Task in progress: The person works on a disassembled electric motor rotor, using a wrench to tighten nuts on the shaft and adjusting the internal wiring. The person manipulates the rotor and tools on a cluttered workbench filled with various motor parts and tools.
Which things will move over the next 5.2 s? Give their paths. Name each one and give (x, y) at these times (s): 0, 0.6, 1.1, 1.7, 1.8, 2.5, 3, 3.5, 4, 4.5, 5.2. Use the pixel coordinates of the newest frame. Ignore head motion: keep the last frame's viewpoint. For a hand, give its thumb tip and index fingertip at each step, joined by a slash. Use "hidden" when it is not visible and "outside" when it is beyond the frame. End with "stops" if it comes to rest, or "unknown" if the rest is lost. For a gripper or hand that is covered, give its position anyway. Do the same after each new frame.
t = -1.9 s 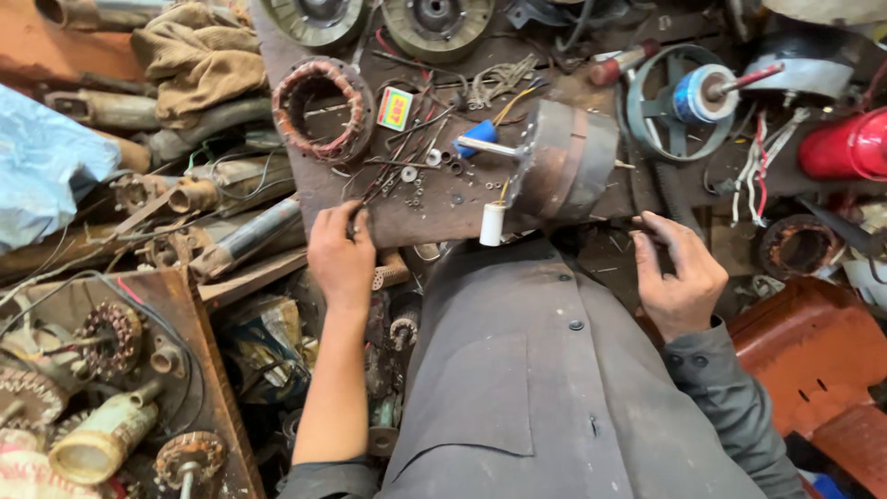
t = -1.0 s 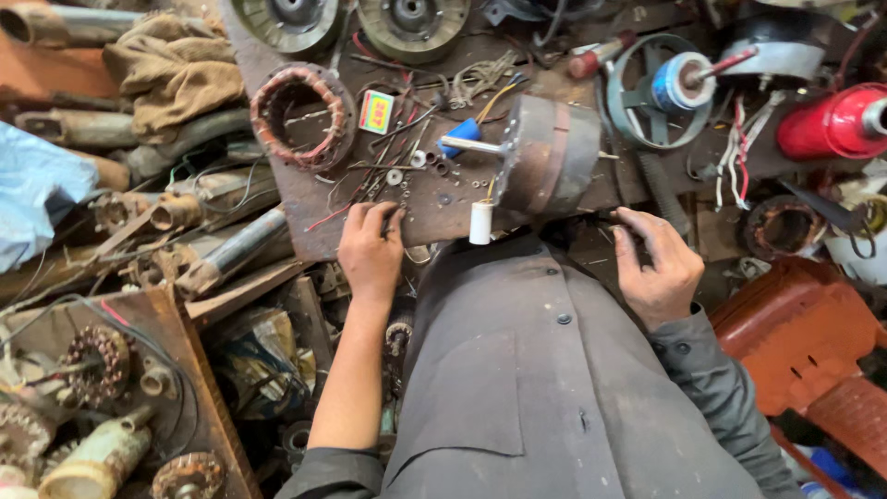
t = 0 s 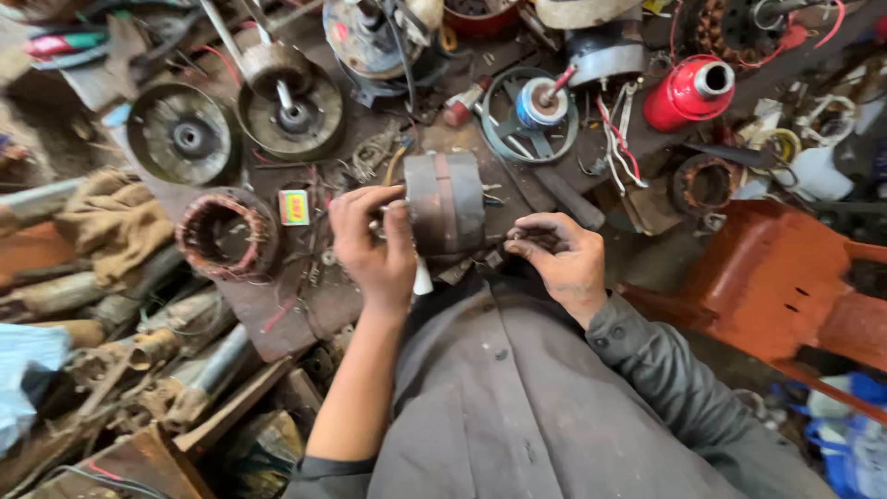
left hand: (400, 199)/(395, 190) (431, 208)/(437, 218) (423, 197)/(431, 214) (424, 193)/(432, 212) (423, 192)/(431, 209) (428, 191)/(434, 208) (426, 189)/(434, 206) (424, 185)/(434, 202) (425, 183)/(433, 200) (427, 188)/(435, 203) (429, 190)/(435, 204)
right hand: (512, 245)/(518, 229) (505, 246)/(506, 237) (499, 245)/(502, 239) (501, 242)/(502, 238) (504, 245)/(503, 243) (504, 215)/(512, 235) (510, 235)/(501, 223) (510, 232)/(502, 224) (509, 232)/(496, 216) (514, 230)/(502, 220) (516, 242)/(504, 227)

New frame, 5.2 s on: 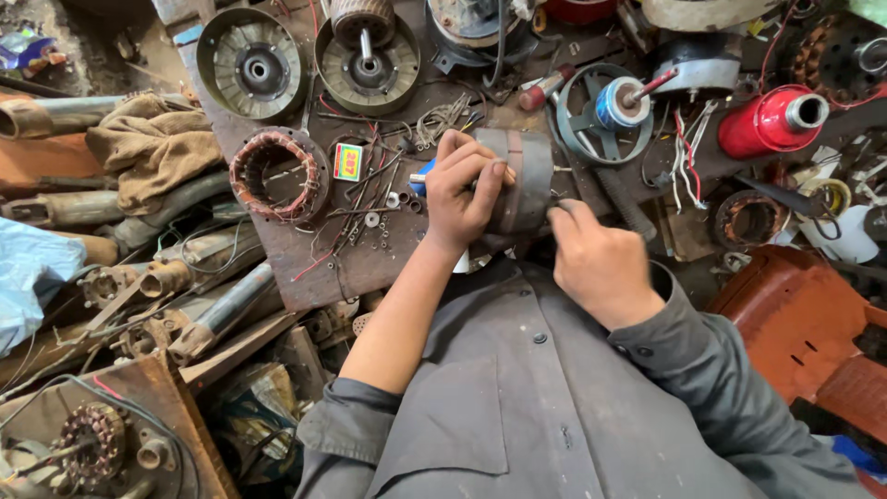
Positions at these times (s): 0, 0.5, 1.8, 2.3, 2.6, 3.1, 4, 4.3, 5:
grey electric motor with shaft: (513, 182) (518, 183) (523, 181) (529, 185) (515, 204) (487, 181) (501, 172) stops
left hand: (502, 161)/(502, 178) (502, 158)/(509, 171) (510, 220)/(488, 225) (458, 199)/(437, 191) (497, 217)/(444, 192) (515, 204)/(462, 142) (525, 196)/(475, 132) (527, 191)/(477, 128) (533, 192)/(475, 121)
right hand: (567, 235)/(557, 217) (545, 220)/(555, 219) (532, 209)/(581, 135) (566, 189)/(555, 160) (559, 210)/(539, 196) (525, 235)/(545, 198) (546, 235)/(535, 211) (539, 223)/(534, 220) (563, 197)/(563, 200)

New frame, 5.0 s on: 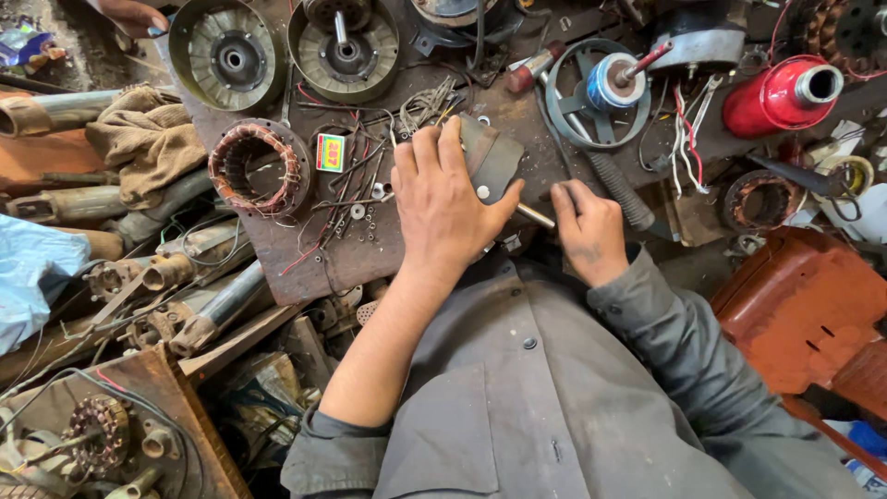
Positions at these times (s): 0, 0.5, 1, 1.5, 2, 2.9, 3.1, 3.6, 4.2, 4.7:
grey electric motor with shaft: (481, 164) (488, 152) (501, 142) (499, 154) (499, 153) (492, 157) (493, 160) (494, 156) (509, 149) (500, 160)
long thin bolt: hidden hidden (573, 199) (596, 159) (592, 163) (548, 158) hidden hidden hidden hidden
left hand: (519, 186)/(452, 113) (514, 234)/(521, 183) (520, 206)/(494, 142) (511, 211)/(460, 121) (510, 214)/(456, 120) (508, 219)/(449, 137) (510, 221)/(448, 143) (475, 246)/(448, 197) (433, 218)/(390, 173) (380, 162)/(384, 134)
right hand: (555, 188)/(557, 190) (522, 249)/(530, 231) (630, 206)/(643, 195) (641, 176)/(657, 173) (646, 176)/(664, 175) (552, 164)/(559, 155) (545, 147)/(540, 175) (496, 168)/(534, 134) (477, 185)/(547, 120) (480, 204)/(527, 116)

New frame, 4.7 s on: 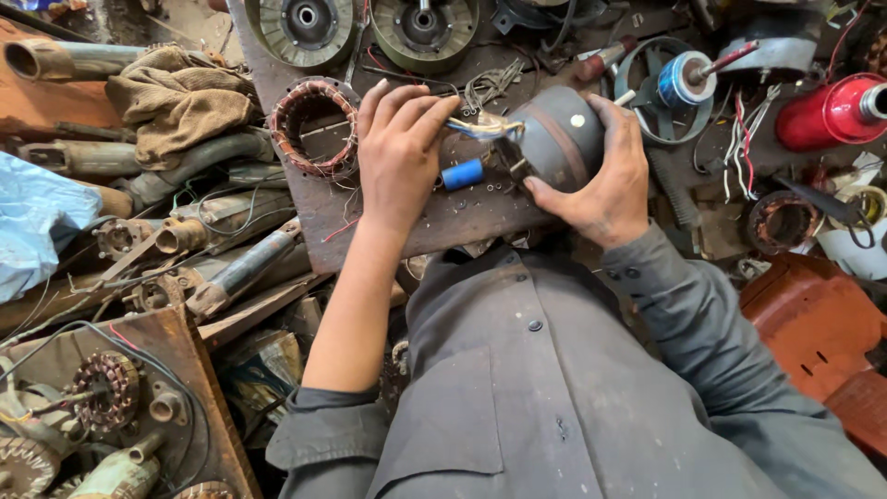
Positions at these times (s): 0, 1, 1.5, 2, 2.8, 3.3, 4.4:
grey electric motor with shaft: (559, 139) (567, 121) (567, 114) (575, 103) (577, 109) (585, 116) (594, 119)
blue capacitor: (462, 175) (462, 175) (462, 175) (524, 223) (681, 92) stops
left hand: (442, 127)/(453, 98) (523, 169)/(556, 51) (536, 151)/(554, 56) (554, 136)/(558, 44) (550, 157)/(567, 41) (563, 162)/(571, 59) (574, 161)/(570, 62)
right hand: (533, 181)/(597, 95) (568, 171)/(575, 67) (521, 207)/(521, 182) (515, 229)/(531, 205) (595, 196)/(597, 182) (511, 212)/(510, 200) (580, 194)/(596, 189)

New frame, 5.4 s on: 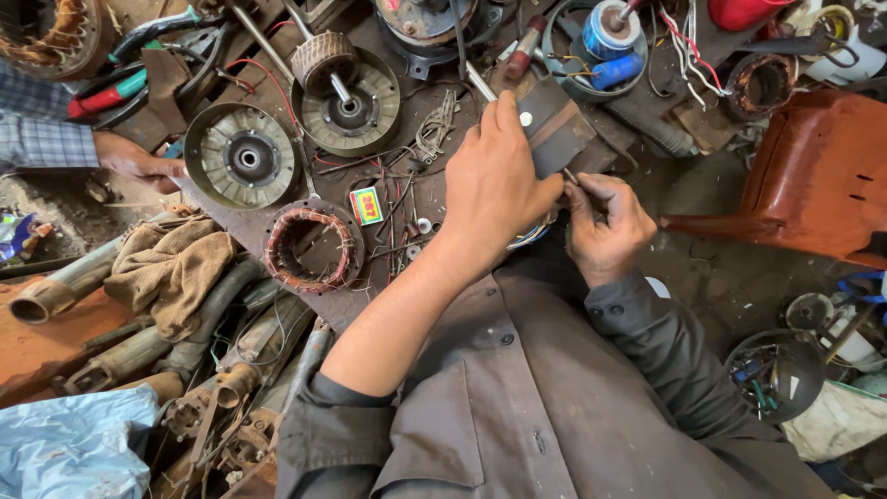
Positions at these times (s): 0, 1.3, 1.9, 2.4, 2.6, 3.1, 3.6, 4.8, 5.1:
right hand: (570, 183)/(586, 178) (570, 194)/(582, 185) (571, 189)/(586, 181) (564, 187)/(582, 184) (564, 184)/(580, 185) (564, 187)/(585, 184) (563, 181)/(575, 182) (555, 193)/(563, 199) (550, 197)/(552, 223)

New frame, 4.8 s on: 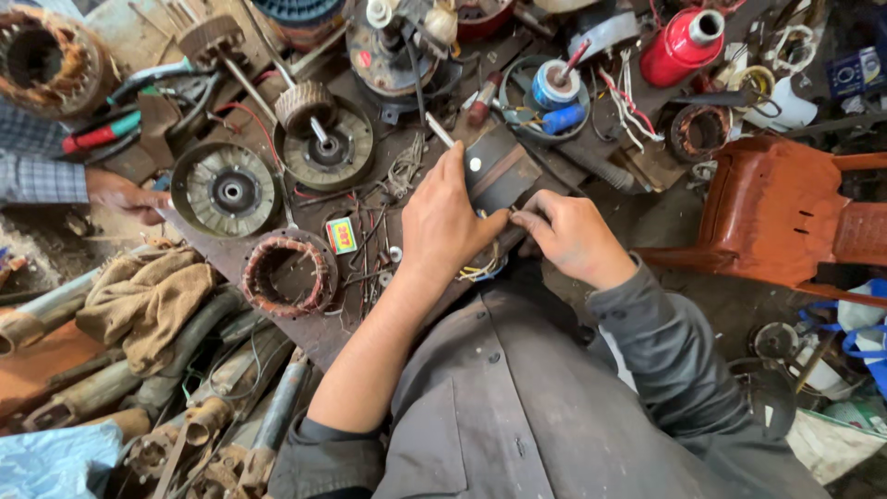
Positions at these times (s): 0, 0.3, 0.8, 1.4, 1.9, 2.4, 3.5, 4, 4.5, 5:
left hand: (501, 213)/(452, 141) (489, 203)/(448, 142) (491, 203)/(456, 148) (493, 199)/(454, 144) (494, 197)/(450, 145) (497, 197)/(454, 148) (496, 193)/(456, 147) (495, 194)/(456, 148) (495, 194)/(456, 152) (501, 222)/(448, 146)
right hand: (516, 217)/(524, 223) (511, 221)/(515, 246) (516, 232)/(530, 230) (536, 224)/(534, 203) (524, 223)/(536, 211) (528, 217)/(537, 212) (530, 216)/(531, 197) (519, 211)/(532, 207) (550, 191)/(542, 234) (635, 94)/(632, 88)

